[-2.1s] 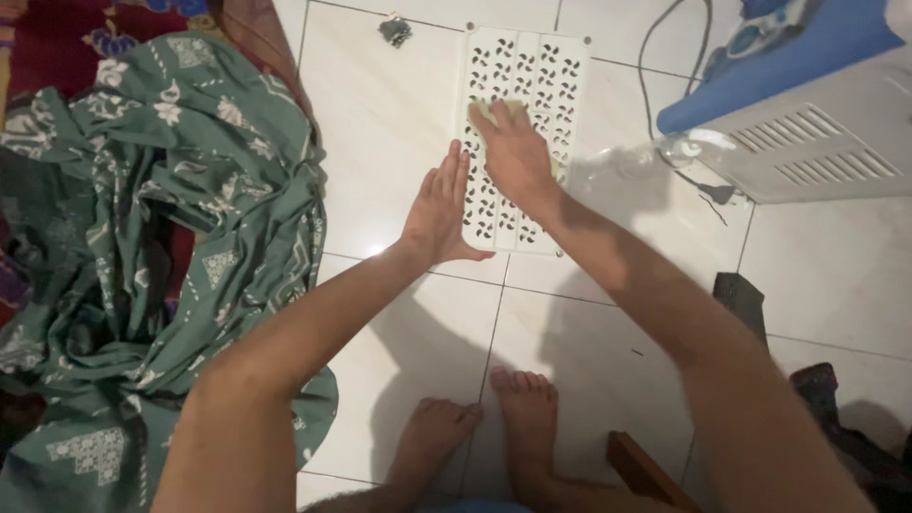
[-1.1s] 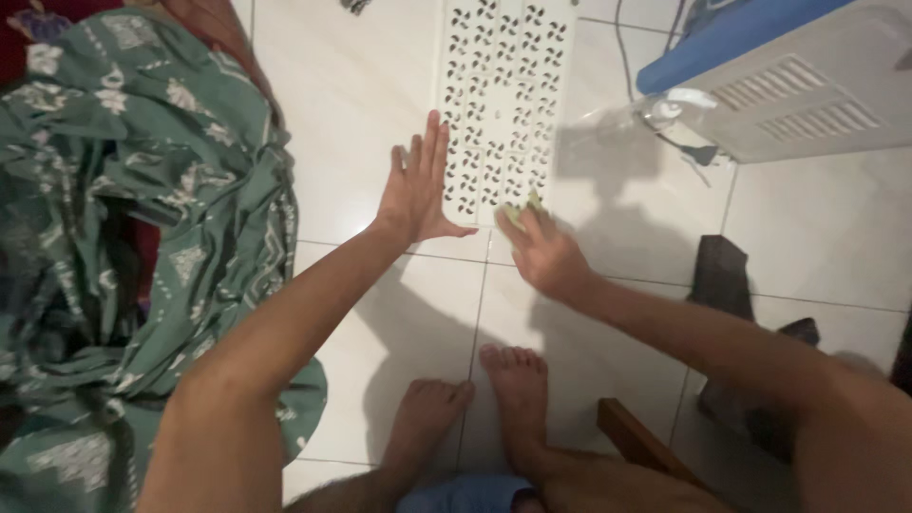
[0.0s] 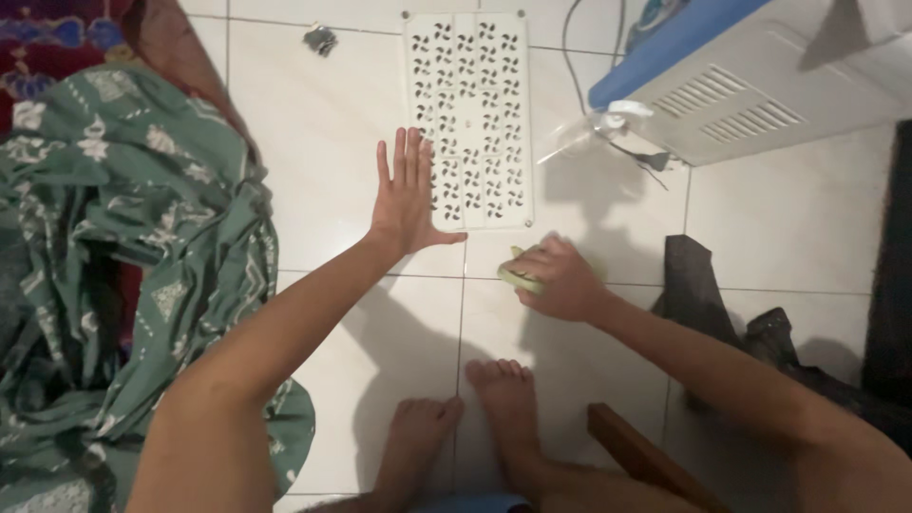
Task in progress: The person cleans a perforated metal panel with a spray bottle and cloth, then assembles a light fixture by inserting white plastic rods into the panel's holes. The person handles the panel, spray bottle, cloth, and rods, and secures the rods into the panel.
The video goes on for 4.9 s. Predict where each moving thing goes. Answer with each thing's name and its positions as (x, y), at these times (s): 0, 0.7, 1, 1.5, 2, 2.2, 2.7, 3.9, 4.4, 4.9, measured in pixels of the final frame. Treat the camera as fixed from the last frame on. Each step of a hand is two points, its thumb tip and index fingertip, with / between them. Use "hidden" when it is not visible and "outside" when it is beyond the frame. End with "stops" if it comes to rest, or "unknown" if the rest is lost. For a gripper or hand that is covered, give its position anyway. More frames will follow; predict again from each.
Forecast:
white perforated plastic tray: (467, 121) (446, 94) (440, 136) (441, 146) (450, 133) (447, 133) (450, 142) (454, 199) stops
light green cloth: (530, 276) (570, 271) stops
white plastic rod: hidden hidden hidden hidden hidden hidden outside (428, 126) outside outside
left hand: (464, 239)/(430, 141) (441, 223)/(435, 164) (376, 178)/(346, 129) (406, 208)/(416, 192) (521, 169)/(539, 132) (535, 190)/(555, 155) (535, 187)/(554, 155) (442, 106)/(444, 126) outside outside
right hand: (526, 288)/(515, 271) (485, 219)/(494, 184) (481, 246)/(457, 238) (531, 146)/(532, 115) outside outside outside (493, 151)/(505, 119) outside outside

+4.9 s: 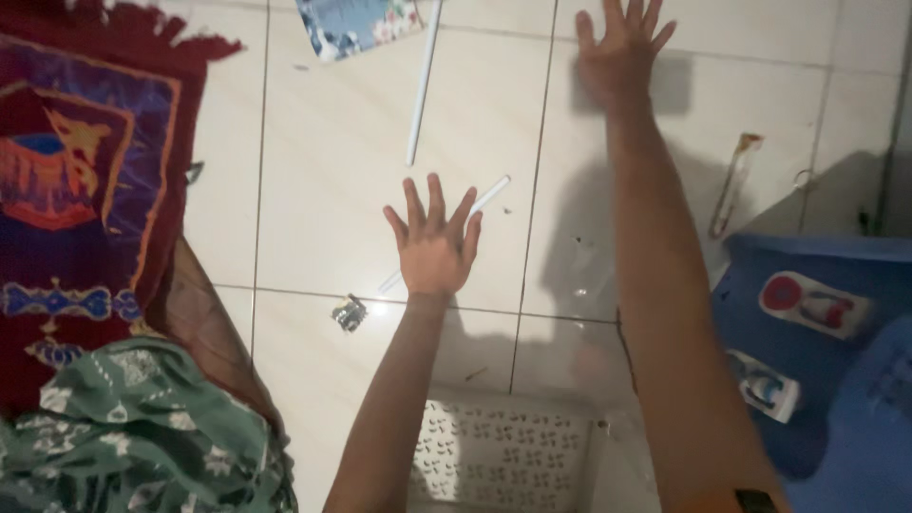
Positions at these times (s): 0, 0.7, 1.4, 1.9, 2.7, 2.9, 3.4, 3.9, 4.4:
white plastic rod: (423, 83) (423, 83) (470, 11) (495, 4) outside outside (453, 136) (420, 237) (386, 340)
white plastic rod: (445, 234) (447, 204) (470, 64) (484, 60) outside outside (441, 209) (424, 264) (368, 440)
white plastic rod: hidden hidden hidden hidden outside outside (602, 195) (552, 266) (583, 363)
white plastic rod: hidden hidden hidden hidden outside outside (610, 192) (556, 272) (586, 379)
left hand: (474, 222)/(468, 196) (457, 171)/(448, 149) (492, 51)/(488, 23) (511, 41)/(514, 6) outside outside (456, 194)/(459, 172) (459, 250)/(454, 237) (404, 428)/(377, 403)
right hand: (583, 26)/outside (592, 27)/outside (587, 29)/outside (605, 22)/outside outside outside (572, 188)/(568, 159) (543, 267)/(535, 249) (552, 348)/(542, 326)

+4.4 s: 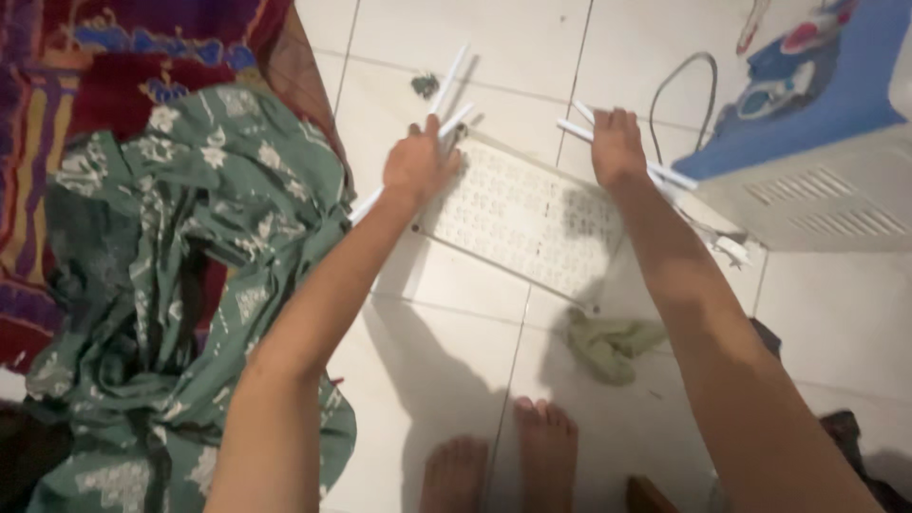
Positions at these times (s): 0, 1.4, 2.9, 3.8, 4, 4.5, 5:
white plastic rod: (442, 103) (416, 171) (381, 228) (361, 226) (361, 226) (359, 202) (357, 200)
white plastic rod: (413, 164) (412, 220) (369, 187) (484, 206) (505, 196) (303, 140) (325, 190)
left hand: (453, 153)/(432, 123) (421, 179)/(442, 168) (384, 214)/(379, 225) (491, 205)/(491, 195) (509, 226)/(483, 188) (386, 187)/(382, 192) (368, 177)/(379, 211)
right hand: (600, 132)/(593, 110) (462, 220)/(455, 204) (387, 254)/(398, 249) (516, 220)/(487, 197) (500, 244)/(498, 225) (295, 182)/(283, 133) (414, 240)/(403, 211)

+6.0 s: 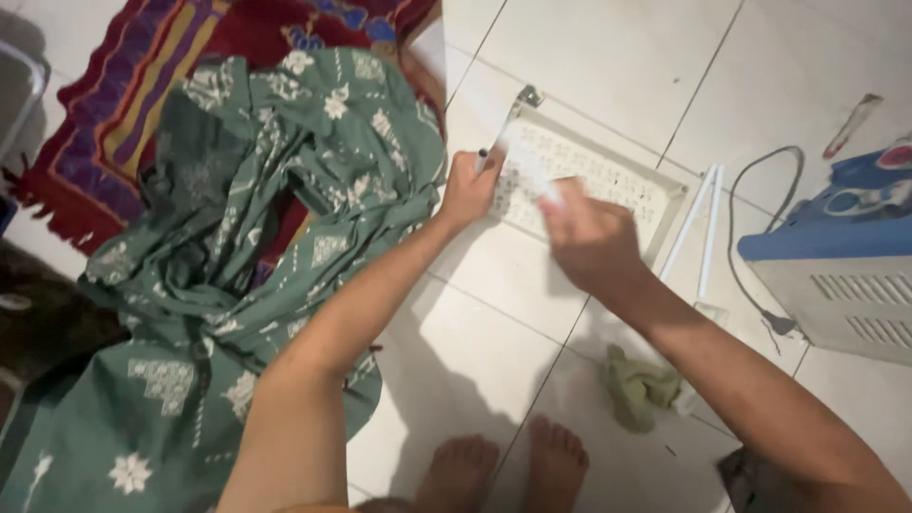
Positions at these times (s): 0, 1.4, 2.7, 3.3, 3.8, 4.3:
white perforated plastic tray: (581, 185) (581, 185) (581, 185) (609, 179) (608, 167) (611, 175)
white plastic rod: (482, 161) (488, 149) (490, 151) (532, 138) stops
white plastic rod: (492, 128) (555, 141) (570, 138) (806, 267) (777, 276) (712, 275)
left hand: (503, 143)/(489, 180) (509, 134)/(494, 171) (513, 149)/(489, 146) (593, 249)/(612, 238) (590, 238)/(602, 229) (593, 238)/(606, 229)
right hand: (534, 196)/(546, 192) (534, 187)/(541, 185) (572, 217)/(561, 226) (743, 262)/(729, 263) (715, 269)/(712, 267) (679, 268)/(679, 265)

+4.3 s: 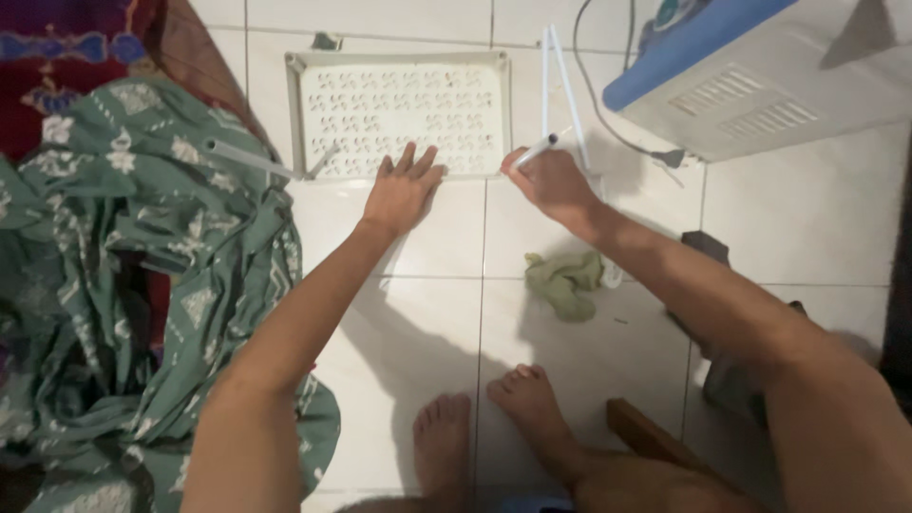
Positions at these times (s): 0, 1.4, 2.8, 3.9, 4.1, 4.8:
white perforated plastic tray: (402, 117) (400, 104) (400, 104) (393, 83) (413, 83) (410, 85)
white plastic rod: (254, 160) (254, 160) (254, 160) (301, 32) hidden hidden
white plastic rod: (532, 154) (535, 111) (534, 114) (450, 168) (368, 178) (308, 126)
white plastic rod: (570, 97) (537, 74) (536, 77) (607, 63) (539, 68) (521, 96)
left hand: (431, 181)/(438, 164) (552, 109)/(532, 137) (556, 108)/(530, 135) (463, 197)/(446, 190) (398, 195)/(394, 172) (440, 199)/(443, 176)
right hand: (502, 165)/(503, 162) (595, 169)/(599, 167) (591, 162)/(600, 165) (583, 136)/(570, 147) (544, 153)/(536, 148) (482, 164)/(485, 147)

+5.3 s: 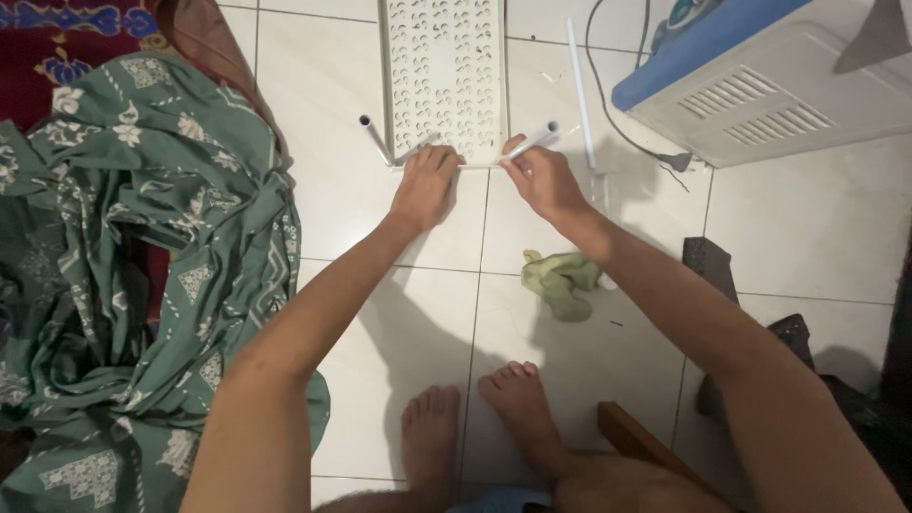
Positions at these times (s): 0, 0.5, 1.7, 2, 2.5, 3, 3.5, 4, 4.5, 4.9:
white perforated plastic tray: (443, 64) (437, 66) (437, 66) (437, 66) (437, 66) (437, 66) (437, 66) (452, 90) (450, 87) (451, 82)
white plastic rod: (378, 141) (378, 141) (378, 141) (378, 141) (378, 141) (378, 141) (378, 141) (387, 135) (376, 124) (372, 124)
white plastic rod: (529, 144) (522, 141) (464, 133) (469, 130) (473, 131) (467, 133) (513, 160) stops
white plastic rod: (581, 94) (575, 99) (494, 77) (531, 60) (564, 53) (550, 57) (445, 105) (363, 105) (517, 89) (530, 109)
left hand: (449, 183)/(460, 165) (541, 149)/(536, 148) (499, 130)/(480, 157) (500, 130)/(481, 159) (501, 130)/(479, 159) (496, 132)/(479, 160) (390, 117)/(330, 90) (418, 110)/(417, 149) (405, 99)/(399, 142) (398, 94)/(390, 142)
right hand: (501, 163)/(506, 155) (568, 143)/(583, 124) (532, 172)/(537, 171) (528, 172)/(531, 172) (534, 170)/(532, 166) (524, 176)/(531, 176) (509, 187)/(504, 202) (448, 172)/(454, 163) (570, 177)/(580, 170) (592, 192)/(602, 189)

